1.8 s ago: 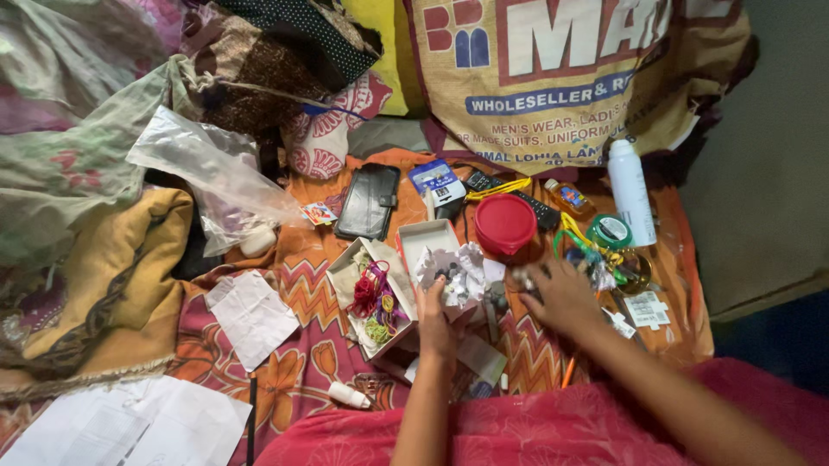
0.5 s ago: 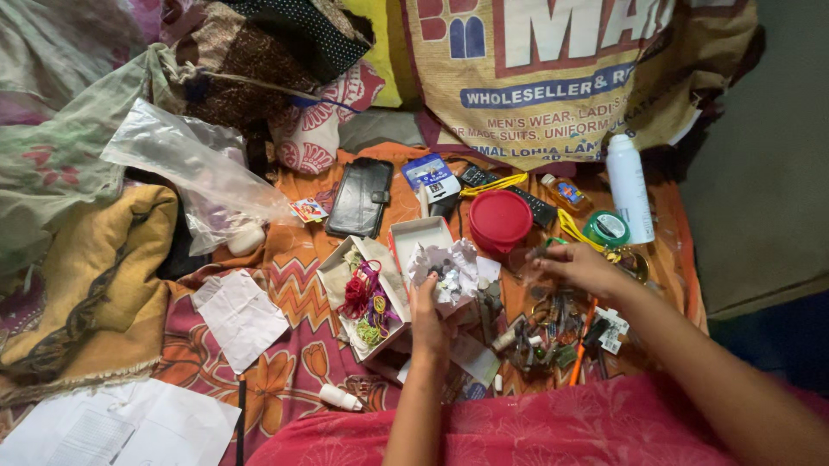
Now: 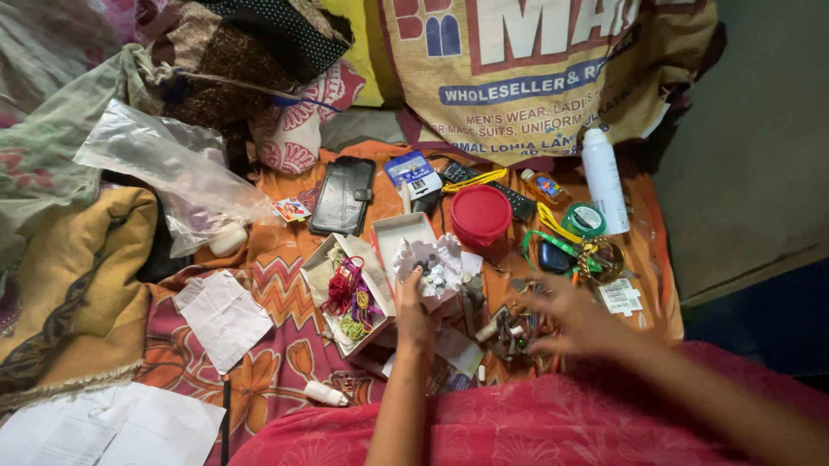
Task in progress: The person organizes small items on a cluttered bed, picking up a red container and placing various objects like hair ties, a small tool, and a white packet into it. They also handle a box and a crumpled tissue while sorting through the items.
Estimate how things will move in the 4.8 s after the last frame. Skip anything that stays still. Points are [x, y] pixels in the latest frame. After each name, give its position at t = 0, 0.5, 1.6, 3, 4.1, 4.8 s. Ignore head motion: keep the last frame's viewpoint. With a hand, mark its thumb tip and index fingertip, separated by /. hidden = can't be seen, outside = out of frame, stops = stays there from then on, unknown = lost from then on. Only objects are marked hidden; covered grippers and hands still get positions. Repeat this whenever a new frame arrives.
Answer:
crumpled white paper: [430, 265] [415, 260] [387, 265] [425, 266] [415, 269] [411, 265]
small beige tube: [488, 330] [535, 245] [524, 272] hidden hidden hidden
left hand: [416, 270]/[422, 257] [398, 266]/[402, 258] [369, 269]/[377, 257] [413, 265]/[415, 253] [401, 270]/[404, 259] [397, 268]/[400, 256]
right hand: [532, 350]/[511, 301] [545, 265]/[543, 229] [455, 284]/[456, 259] [454, 252]/[445, 236] [462, 244]/[468, 237] [503, 290]/[500, 276]

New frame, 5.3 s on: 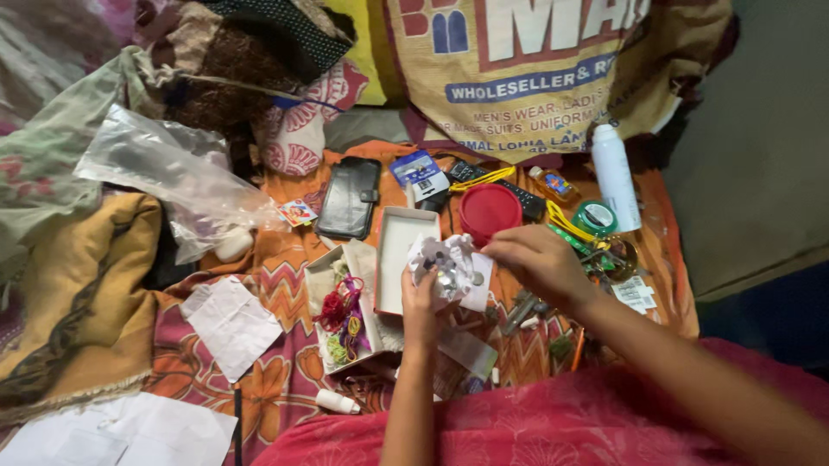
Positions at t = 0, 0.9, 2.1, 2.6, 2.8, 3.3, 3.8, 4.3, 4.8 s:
crumpled white paper: [442, 265] [410, 263] [415, 262] [391, 263] [388, 271] [410, 282] [437, 286] [447, 317] [461, 316]
red plastic container: [490, 220] [490, 220] [490, 220] [490, 220] [490, 220] [490, 220] [490, 220] [483, 221] [531, 247]
round red lid: [490, 208] [490, 208] [490, 208] [490, 208] [490, 208] [490, 208] [490, 208] [482, 211] [536, 232]
small beige tube: hidden [519, 282] [527, 260] stops
left hand: [432, 269]/[426, 255] [395, 271]/[408, 260] [400, 268]/[395, 251] [336, 275]/[375, 248] [372, 271]/[368, 255] [400, 281]/[395, 267] [444, 280]/[421, 271] [468, 313]/[448, 296] [501, 283]/[463, 256]
right hand: [497, 262]/[491, 250] [565, 304]/[530, 299] [529, 244]/[541, 216] [453, 232]/[439, 220] [425, 264]/[408, 250] [414, 305]/[404, 255] [460, 260]/[442, 267] [473, 242]/[487, 185] [523, 269]/[530, 208]

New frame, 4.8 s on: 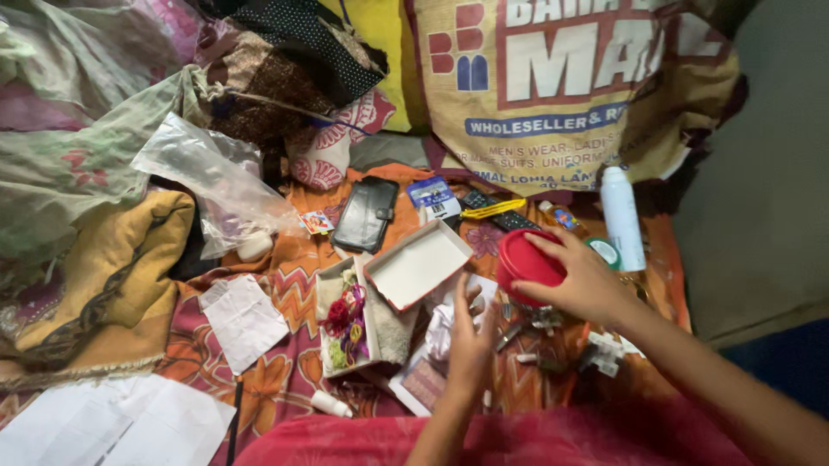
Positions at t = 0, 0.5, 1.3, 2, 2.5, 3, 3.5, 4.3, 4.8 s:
red plastic container: [528, 272] [539, 307] [563, 340] [430, 278] [432, 276] [448, 274] [481, 277] [453, 274] [466, 273]
round red lid: [534, 258] [554, 293] [630, 261] [523, 385] stops
glittery hair clip: hidden hidden hidden hidden hidden hidden [587, 202] [456, 276] [466, 273]
left hand: [496, 302]/[465, 274] [530, 292]/[545, 276] [517, 372]/[544, 267] [390, 277]/[425, 257] [411, 282]/[413, 264] [431, 281]/[425, 261] [458, 280]/[450, 261] [429, 279]/[436, 263] [440, 275]/[442, 260]
right hand: [520, 292]/[533, 236] [563, 324]/[541, 271] [675, 230]/[642, 240] [544, 340]/[539, 327] [525, 290]/[517, 282] [533, 282]/[535, 280] [609, 192]/[592, 192] [516, 281]/[528, 282] [538, 221]/[537, 221]

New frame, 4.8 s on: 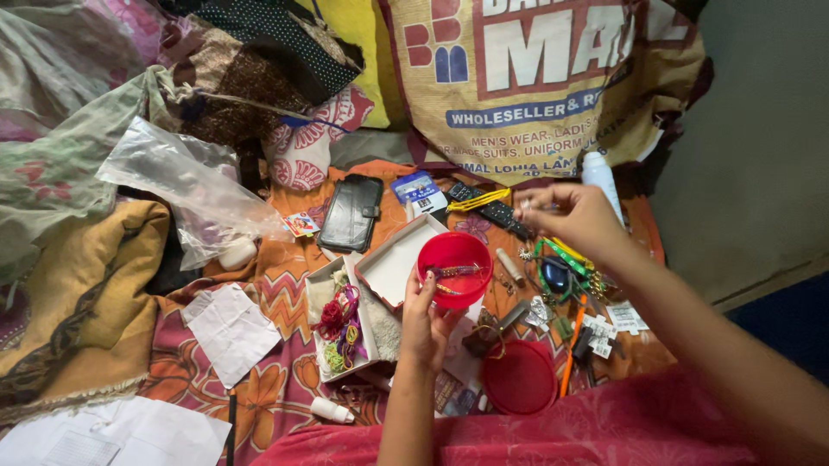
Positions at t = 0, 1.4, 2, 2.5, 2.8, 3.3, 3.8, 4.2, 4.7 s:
flat white paper packet: [474, 298] [474, 298] [474, 298] [472, 303] [488, 273] [510, 308] stops
right hand: [526, 213]/[524, 213] [498, 226]/[492, 218] [490, 319]/[488, 312] [483, 320]/[485, 311] [500, 280]/[498, 273] [514, 244]/[506, 229] [523, 241]/[518, 229] [525, 255]/[526, 250] [484, 259]/[471, 242]

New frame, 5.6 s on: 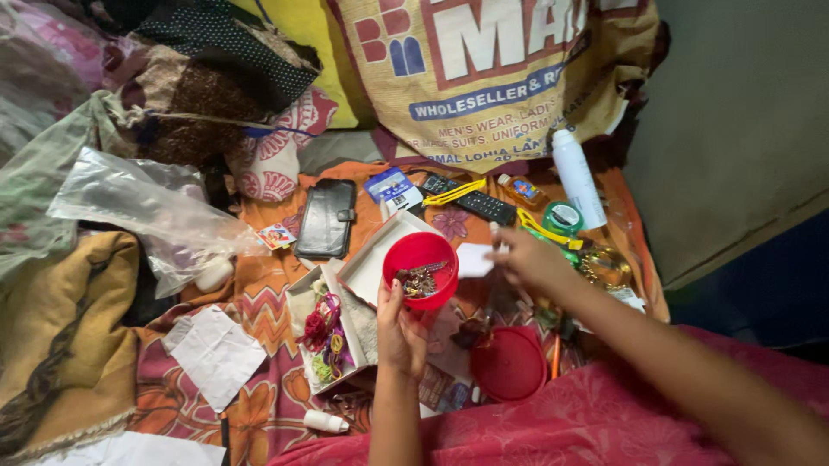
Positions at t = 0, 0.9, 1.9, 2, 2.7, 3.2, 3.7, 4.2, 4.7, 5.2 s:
red plastic container: [421, 271] [429, 271] [429, 271] [428, 270] [408, 269] [440, 293] [452, 306] [441, 314] [453, 316] [459, 315]
round red lid: [508, 364] [508, 364] [510, 367] [509, 369] [460, 255] stops
flat white paper packet: [475, 260] [466, 228] stops
orange pen: [556, 356] [556, 356] [556, 356] [556, 356] [556, 356] [556, 356] [556, 356] [560, 342] [566, 325] [572, 304]
small white chalk-like piece: hidden [525, 310] [450, 272] [449, 270] [428, 266] [461, 292] [473, 308] [462, 316] [473, 319] [482, 317]
left hand: [395, 283]/[397, 263] [403, 282]/[405, 263] [404, 283]/[405, 261] [403, 281]/[404, 259] [380, 283]/[384, 260] [415, 306]/[412, 284] [428, 319]/[415, 291] [417, 327]/[410, 301] [430, 328]/[419, 300] [434, 330]/[425, 299]
right hand: [502, 269]/[486, 259] [525, 313]/[534, 304] [521, 351]/[522, 326] [519, 348]/[523, 334] [482, 369]/[490, 347] [484, 414]/[482, 385] [528, 252]/[526, 235] [495, 332]/[494, 310] [503, 343]/[500, 322] [537, 335]/[554, 323]

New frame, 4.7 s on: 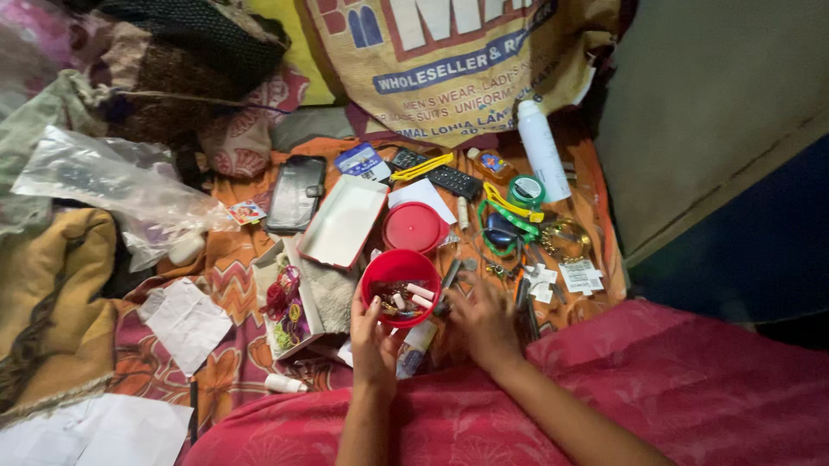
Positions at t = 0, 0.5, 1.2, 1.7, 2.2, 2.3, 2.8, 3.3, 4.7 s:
red plastic container: [400, 289] [405, 287] [408, 292] [412, 292] [411, 293] [409, 291] [396, 284] [385, 280] [402, 277]
green band: [512, 219] [512, 219] [512, 219] [512, 219] [512, 219] [503, 221] [451, 231] [454, 242] [454, 242]
yellow cord: [510, 206] [510, 206] [510, 206] [510, 206] [510, 206] [510, 206] [510, 206] [510, 206] [483, 226]
orange pen: [506, 293] [503, 273] [459, 238] stops
small white chalk-like piece: [420, 291] [426, 289] [427, 294] [430, 294] [429, 295] [428, 293] [417, 281] [405, 274] [419, 274]
left hand: [376, 299]/[371, 275] [378, 301]/[374, 273] [385, 305]/[377, 278] [391, 304]/[382, 277] [389, 305]/[382, 280] [386, 303]/[381, 278] [373, 300]/[374, 271] [358, 300]/[366, 279] [385, 294]/[369, 265]
right hand: [454, 315]/[451, 294] [489, 307]/[508, 296] [466, 310]/[473, 279] [474, 306]/[487, 257] [498, 247]/[509, 216] [512, 239]/[524, 202] [451, 244]/[448, 234] [499, 225]/[499, 209] [479, 237]/[474, 224]

